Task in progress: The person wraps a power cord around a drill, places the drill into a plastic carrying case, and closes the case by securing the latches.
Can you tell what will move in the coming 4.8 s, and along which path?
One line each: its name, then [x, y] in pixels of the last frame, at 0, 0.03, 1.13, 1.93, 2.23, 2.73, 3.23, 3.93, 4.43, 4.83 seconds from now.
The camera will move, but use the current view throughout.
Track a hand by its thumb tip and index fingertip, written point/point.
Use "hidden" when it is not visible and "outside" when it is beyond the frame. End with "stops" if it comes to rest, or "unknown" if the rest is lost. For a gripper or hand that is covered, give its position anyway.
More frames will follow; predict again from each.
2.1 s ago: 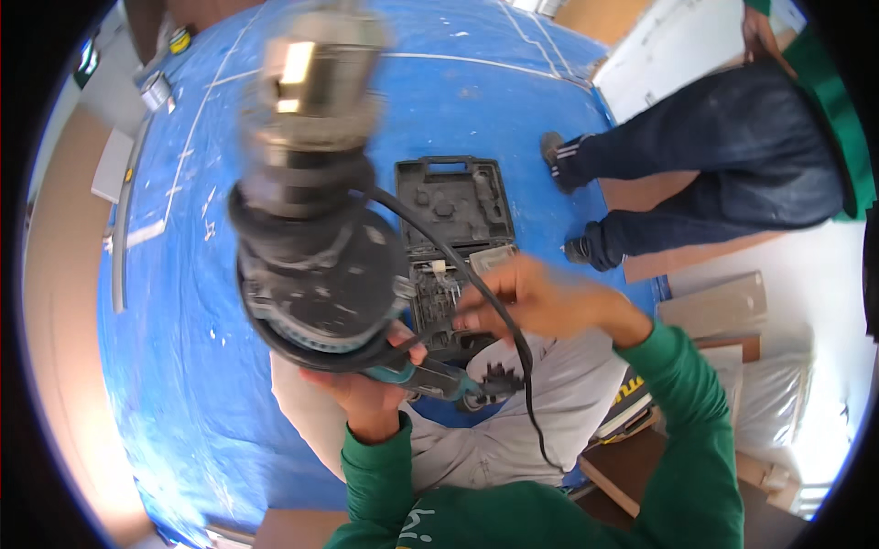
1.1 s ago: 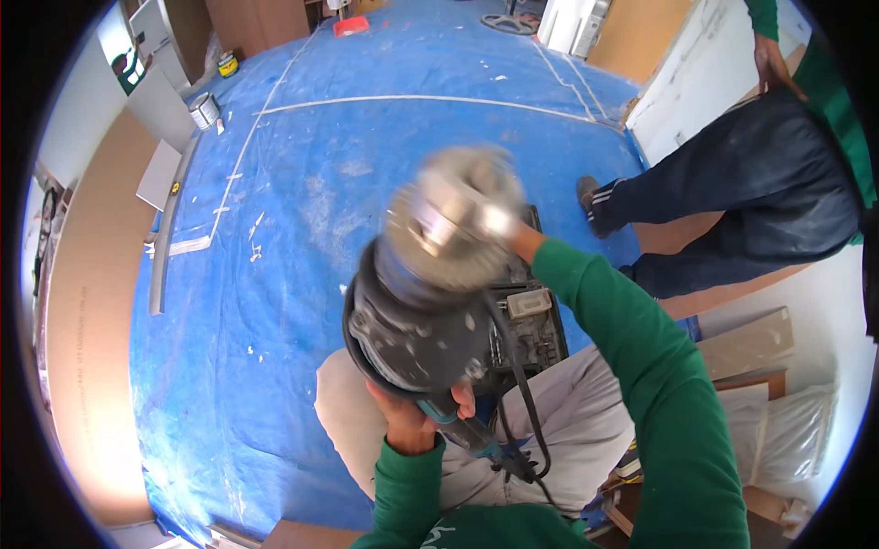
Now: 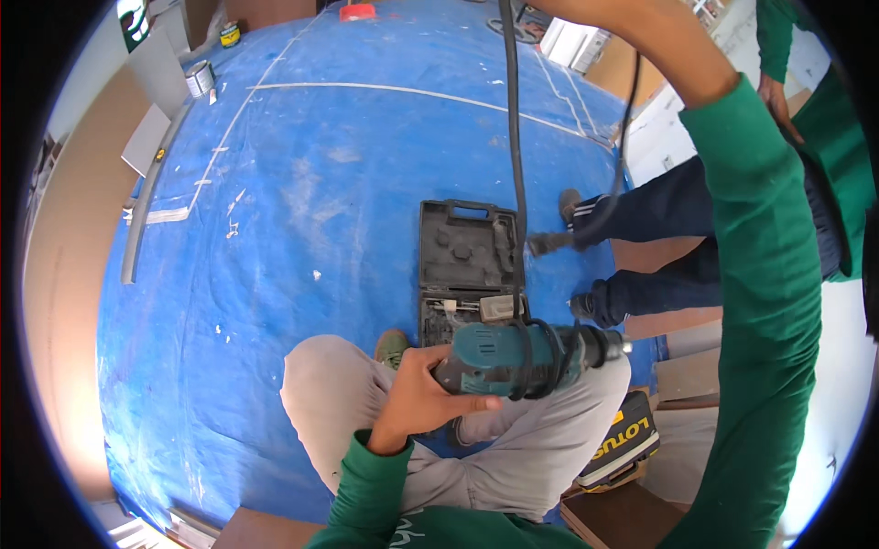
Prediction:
teal electric drill: [511, 360] [500, 352] [390, 279] [381, 276] [382, 275] [378, 274] [382, 273] [379, 274] stops
black power cord: [515, 137] [493, 137] [557, 280] [521, 296] [498, 317] [466, 399] [389, 401] [373, 336] [351, 301] [382, 309]
left hand: [486, 399]/[468, 359] [481, 393]/[462, 358] [363, 305]/[390, 306] [344, 310]/[384, 303] [345, 311]/[384, 303] [338, 315]/[377, 304] [329, 321]/[382, 309] [315, 328]/[383, 315] [303, 337]/[374, 312] [319, 333]/[374, 315]
right hand: outside outside [691, 295]/[670, 272] [670, 307]/[631, 299] [646, 335]/[604, 326] [524, 366]/[494, 345] [523, 362]/[498, 301] [463, 410]/[465, 426] [462, 308]/[479, 326] [457, 339]/[460, 322]

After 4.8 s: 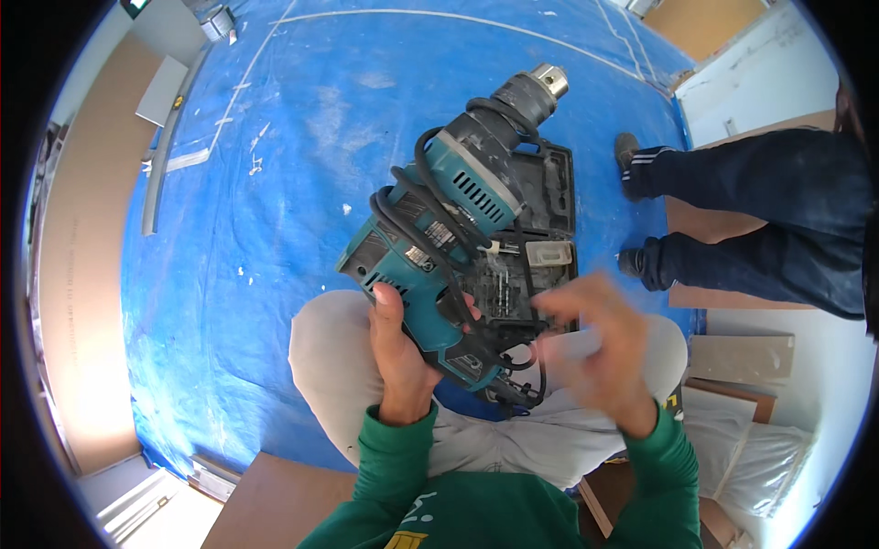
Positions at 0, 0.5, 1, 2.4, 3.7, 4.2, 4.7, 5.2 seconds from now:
teal electric drill: [439, 220] [484, 234] [488, 232] [452, 225] [456, 223] [459, 228] [474, 234] [525, 268]
black power cord: [446, 261] [474, 247] [468, 250] [498, 253] [529, 290] [507, 260] [478, 231] [508, 254]
left hand: [361, 287]/[434, 264] [397, 317]/[454, 270] [380, 305]/[468, 279] [384, 322]/[438, 277] [403, 272]/[451, 256] [389, 286]/[449, 265] [386, 297]/[457, 271] [440, 339]/[496, 303]
right hand: [536, 313]/[542, 292] [517, 305]/[530, 283] [509, 346]/[486, 315] [611, 307]/[614, 303] [612, 441]/[584, 426] [567, 368]/[542, 348] [533, 327]/[516, 295] [506, 215]/[507, 205]

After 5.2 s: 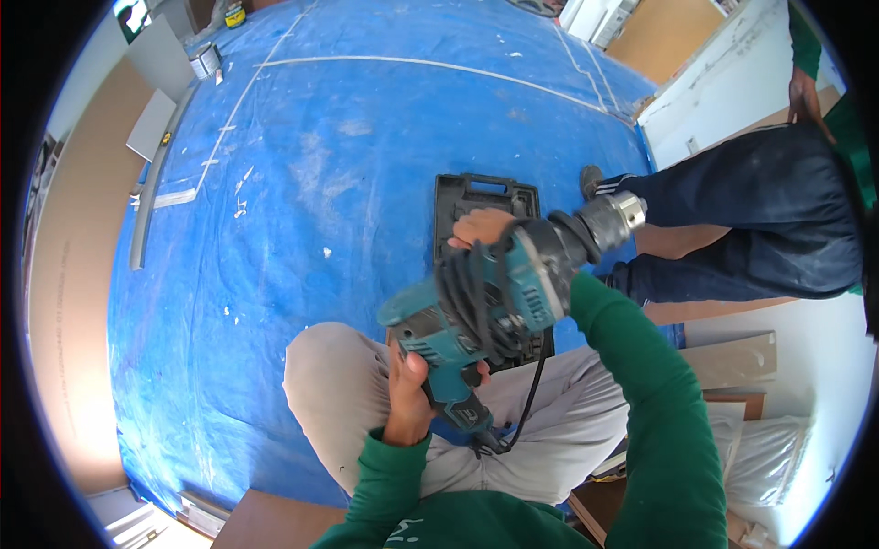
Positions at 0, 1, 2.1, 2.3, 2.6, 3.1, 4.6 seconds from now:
teal electric drill: [478, 295] [561, 382] [522, 288] [492, 226] [464, 238] stops
black power cord: [470, 288] [584, 374] [560, 288] [518, 231] [487, 241] [487, 249] [470, 247]
left hand: [407, 359]/[457, 329] [526, 420]/[511, 394] [478, 273]/[516, 243] [464, 217]/[506, 199] [450, 224]/[480, 216] [447, 233]/[477, 225] [450, 252]/[454, 212]
right hand: [466, 253]/[467, 244] [612, 423]/[611, 388] [554, 339]/[560, 253] [509, 267]/[522, 208] [479, 267]/[492, 223] [482, 272]/[490, 233] [504, 270]/[504, 254]

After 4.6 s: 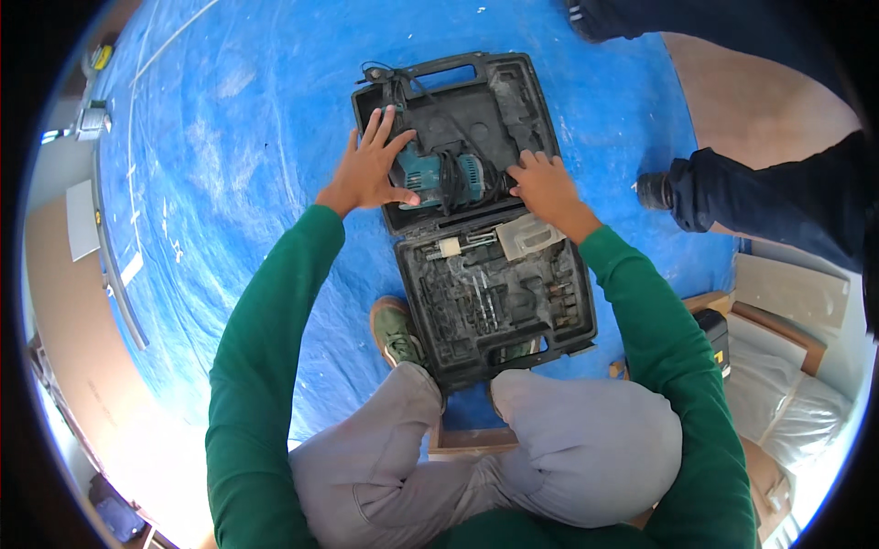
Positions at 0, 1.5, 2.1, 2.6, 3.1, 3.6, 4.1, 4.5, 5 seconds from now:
black power cord: [450, 176] [449, 182] [397, 180] [447, 177] [456, 185] stops
left hand: [418, 201]/[407, 132] [440, 228]/[413, 228] [391, 217]/[363, 226] [444, 193]/[413, 144] [429, 181]/[401, 149] [407, 156]/[381, 121] [377, 104]/[350, 76] [375, 80]/[369, 72] [413, 132]/[412, 117]
right hand: [513, 194]/[508, 168] [462, 206]/[452, 144] [470, 209]/[454, 151] [456, 194]/[446, 158] [465, 151]/[459, 123] [481, 150]/[477, 146] [505, 170]/[507, 151] [499, 201]/[509, 164] [505, 186]/[503, 170]

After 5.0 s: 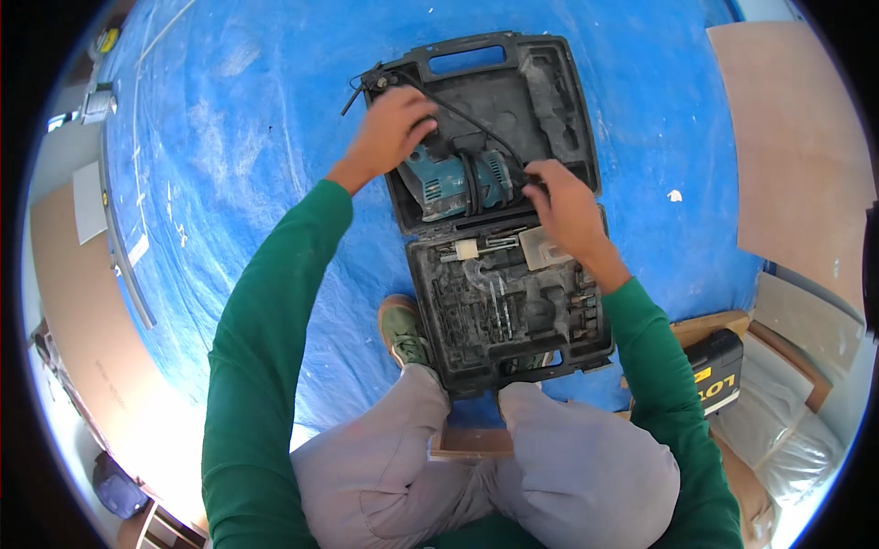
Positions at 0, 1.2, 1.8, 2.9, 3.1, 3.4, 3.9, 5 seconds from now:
teal electric drill: [450, 180] [469, 182] stops
black Makita carrying case: [494, 222] [496, 223] [500, 215] [520, 212] stops
small translucent plastic box: [544, 247] [544, 247] [544, 247] [566, 262] [574, 251] [552, 96] [544, 107] [543, 96]
left hand: [430, 120]/[429, 103] [424, 110]/[375, 79] [456, 208]/[385, 136] [525, 277]/[553, 237] [528, 266]/[560, 223] [507, 118]/[548, 77] [505, 118]/[532, 78] [522, 114]/[532, 82]
right hand: [532, 188]/[531, 169] [458, 53]/[481, 38] [493, 29]/[510, 13] [519, 36]/[533, 29] [513, 23]/[534, 37] outside/[528, 30] [506, 5]/[536, 38] [503, 13]/[539, 40]

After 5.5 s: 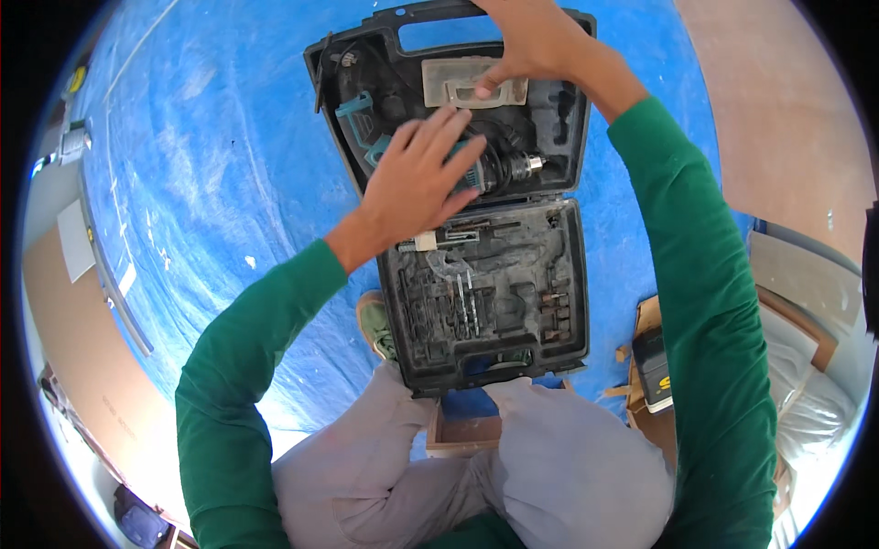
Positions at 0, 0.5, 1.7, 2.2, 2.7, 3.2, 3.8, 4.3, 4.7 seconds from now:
black Makita carrying case: [472, 209] [474, 206] [490, 231] [479, 216] [473, 215] [473, 235] [479, 144] [469, 116] [466, 113]
taped bundle of drill bits: [429, 240] [429, 240] [424, 236] [491, 242] [536, 63] [543, 69] [543, 69] hidden hidden
left hand: [468, 187]/[481, 137] [465, 387]/[490, 341] [429, 415]/[500, 362] [433, 421]/[489, 380] [435, 425]/[488, 380] [416, 411]/[477, 357] [357, 74]/[381, 56] [413, 22]/[391, 19] [374, 12]/[378, 32]
right hand: [481, 75]/outside [481, 70]/[468, 4] [470, 237]/[468, 228] [542, 246]/[536, 232] [542, 97]/[559, 101] [574, 91]/[575, 62] [712, 107]/[637, 74] [560, 22]/[562, 34] [561, 21]/[540, 37]

